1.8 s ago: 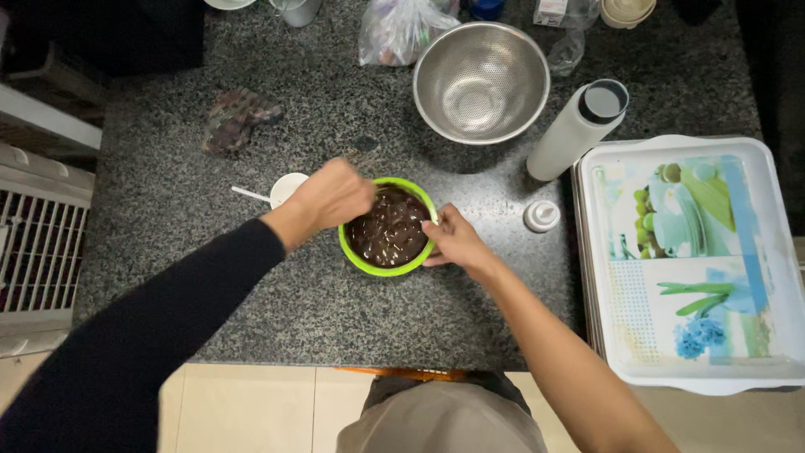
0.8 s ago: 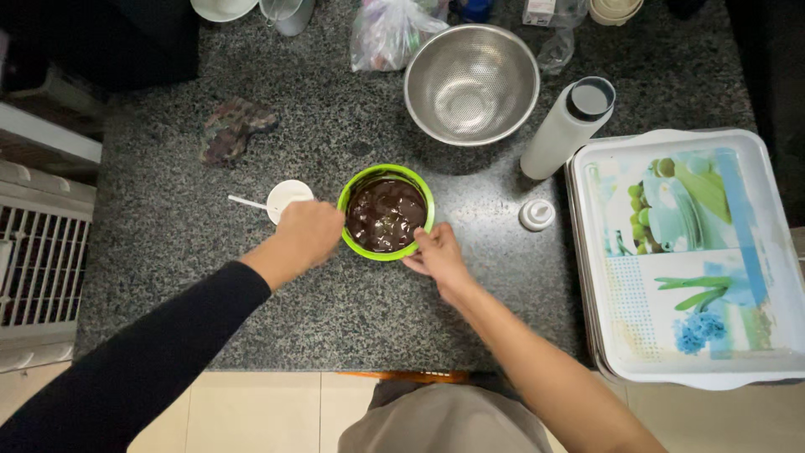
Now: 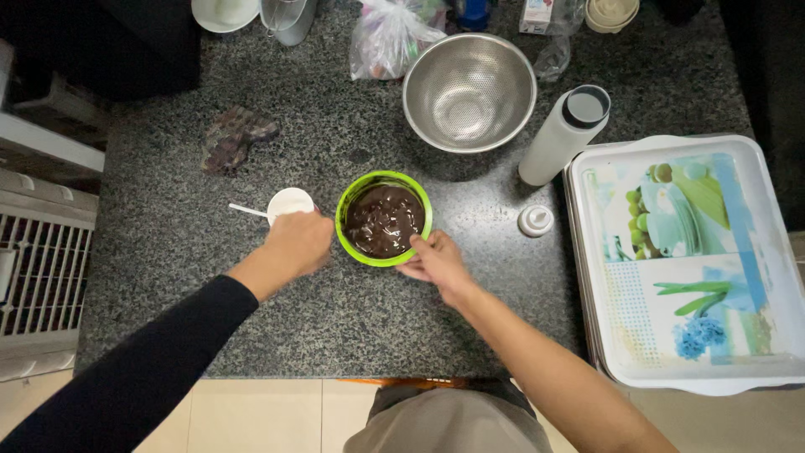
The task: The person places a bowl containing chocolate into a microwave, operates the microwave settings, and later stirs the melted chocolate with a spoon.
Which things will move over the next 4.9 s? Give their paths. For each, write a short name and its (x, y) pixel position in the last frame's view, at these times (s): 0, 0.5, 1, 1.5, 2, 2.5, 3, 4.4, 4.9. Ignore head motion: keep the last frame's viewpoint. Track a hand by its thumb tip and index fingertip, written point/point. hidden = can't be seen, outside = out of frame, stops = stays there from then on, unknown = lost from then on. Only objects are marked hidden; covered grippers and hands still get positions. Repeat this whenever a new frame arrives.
chocolate-coated metal spoon: (347, 228) (375, 190) (350, 235) (348, 217) (379, 187) (347, 229) (349, 212) (371, 217) (362, 215)
left hand: (319, 245)/(314, 244) (357, 192)/(348, 193) (317, 241)/(316, 244) (324, 219)/(317, 227) (362, 184)/(353, 183) (317, 243)/(314, 245) (325, 195)/(308, 203) (363, 220)/(365, 218) (353, 216)/(357, 215)
right hand: (413, 234)/(416, 243) (416, 228)/(426, 235) (413, 242)/(419, 255) (418, 231)/(423, 238) (419, 222)/(428, 230) (417, 232)/(425, 241) (420, 231)/(426, 238) (419, 227)/(419, 210) (419, 224)/(418, 207)

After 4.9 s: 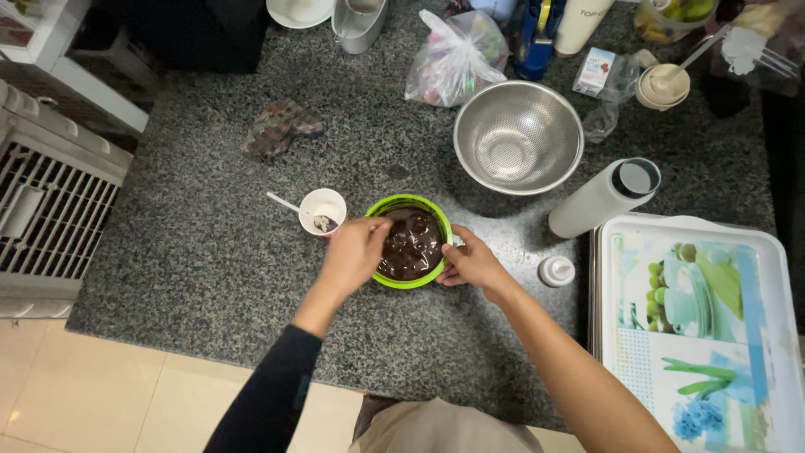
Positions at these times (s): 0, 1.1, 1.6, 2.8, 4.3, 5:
chocolate-coated metal spoon: (395, 225) (417, 250) (390, 233) (403, 241) (418, 230) (411, 244)
left hand: (387, 225)/(390, 224) (407, 245)/(407, 247) (385, 231)/(386, 233) (395, 242)/(397, 240) (407, 226)/(407, 231) (402, 231)/(403, 238)

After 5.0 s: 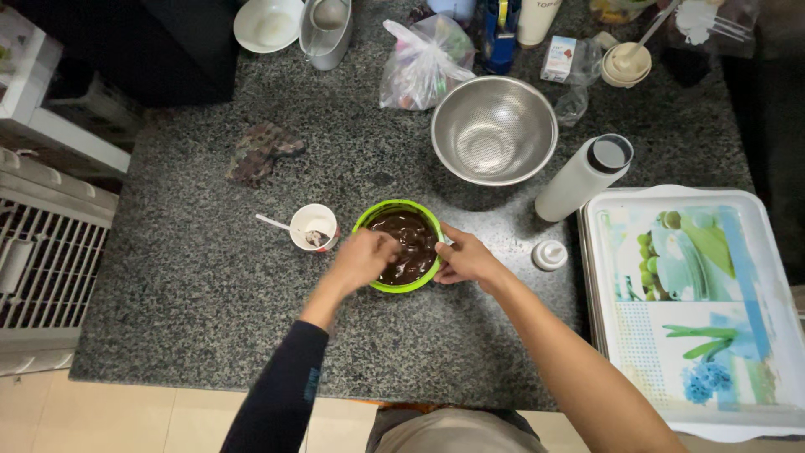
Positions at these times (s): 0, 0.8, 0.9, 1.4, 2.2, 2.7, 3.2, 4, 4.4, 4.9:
chocolate-coated metal spoon: (400, 253) (397, 246) (391, 231) (394, 251) (401, 233) (387, 235) (400, 228) (372, 262) (380, 267) (387, 270)
left hand: (390, 241)/(392, 247) (391, 239)/(390, 244) (388, 232)/(390, 235) (384, 240)/(385, 243) (392, 231)/(395, 233) (381, 233)/(382, 236) (391, 228)/(394, 226) (355, 280)/(355, 281) (362, 300)/(363, 299) (372, 302)/(372, 299)

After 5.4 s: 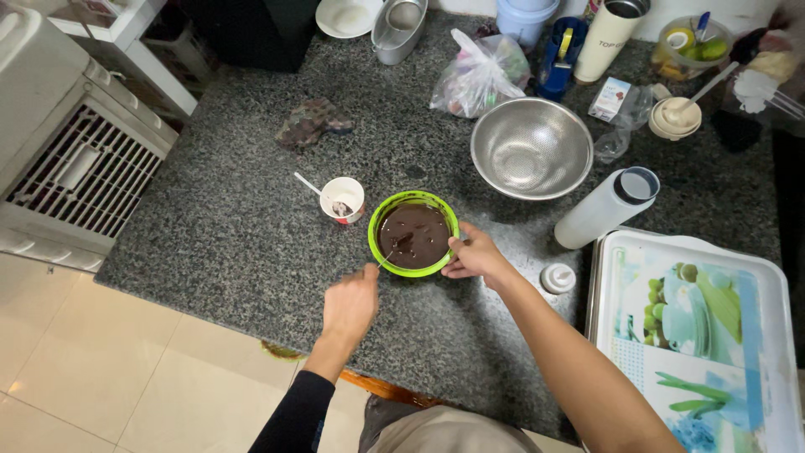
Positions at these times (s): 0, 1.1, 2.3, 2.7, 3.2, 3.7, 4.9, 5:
green plastic bowl of chocolate: (413, 234) (412, 232) (420, 240) (424, 242) (377, 219) outside hidden hidden
chocolate-coated metal spoon: (390, 253) (387, 242) (341, 212) (349, 209) hidden hidden hidden hidden
left hand: (367, 279)/(368, 277) (374, 268)/(369, 271) (332, 233)/(342, 246) (341, 210)/(350, 235) (230, 224)/(260, 235) outside unknown
right hand: (450, 238)/(452, 223) (450, 238)/(453, 221) (450, 246)/(454, 256) (451, 259)/(453, 260) (419, 235)/(421, 233) outside/(9, 396) unknown

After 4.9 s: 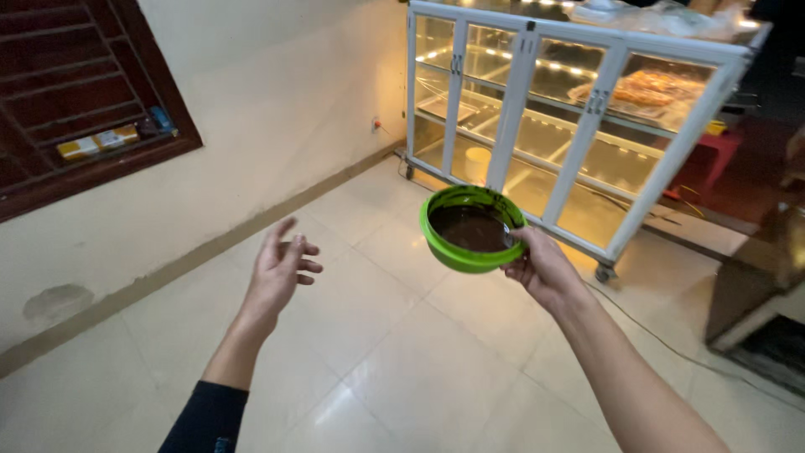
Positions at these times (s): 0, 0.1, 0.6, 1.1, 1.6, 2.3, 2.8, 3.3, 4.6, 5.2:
green plastic bowl of chocolate: (473, 228) (468, 189) (448, 99) (449, 41) (498, 6) outside outside outside hidden hidden
left hand: (300, 237)/(295, 221) (303, 206)/(292, 192) (361, 73)/(343, 50) (354, 34)/(347, 21) (441, 5)/outside (472, 0)/outside outside outside outside outside
right hand: (515, 231)/(510, 235) (507, 192)/(502, 195) (477, 94)/(472, 99) (472, 34)/(470, 38) outside/(518, 5) outside outside outside outside outside

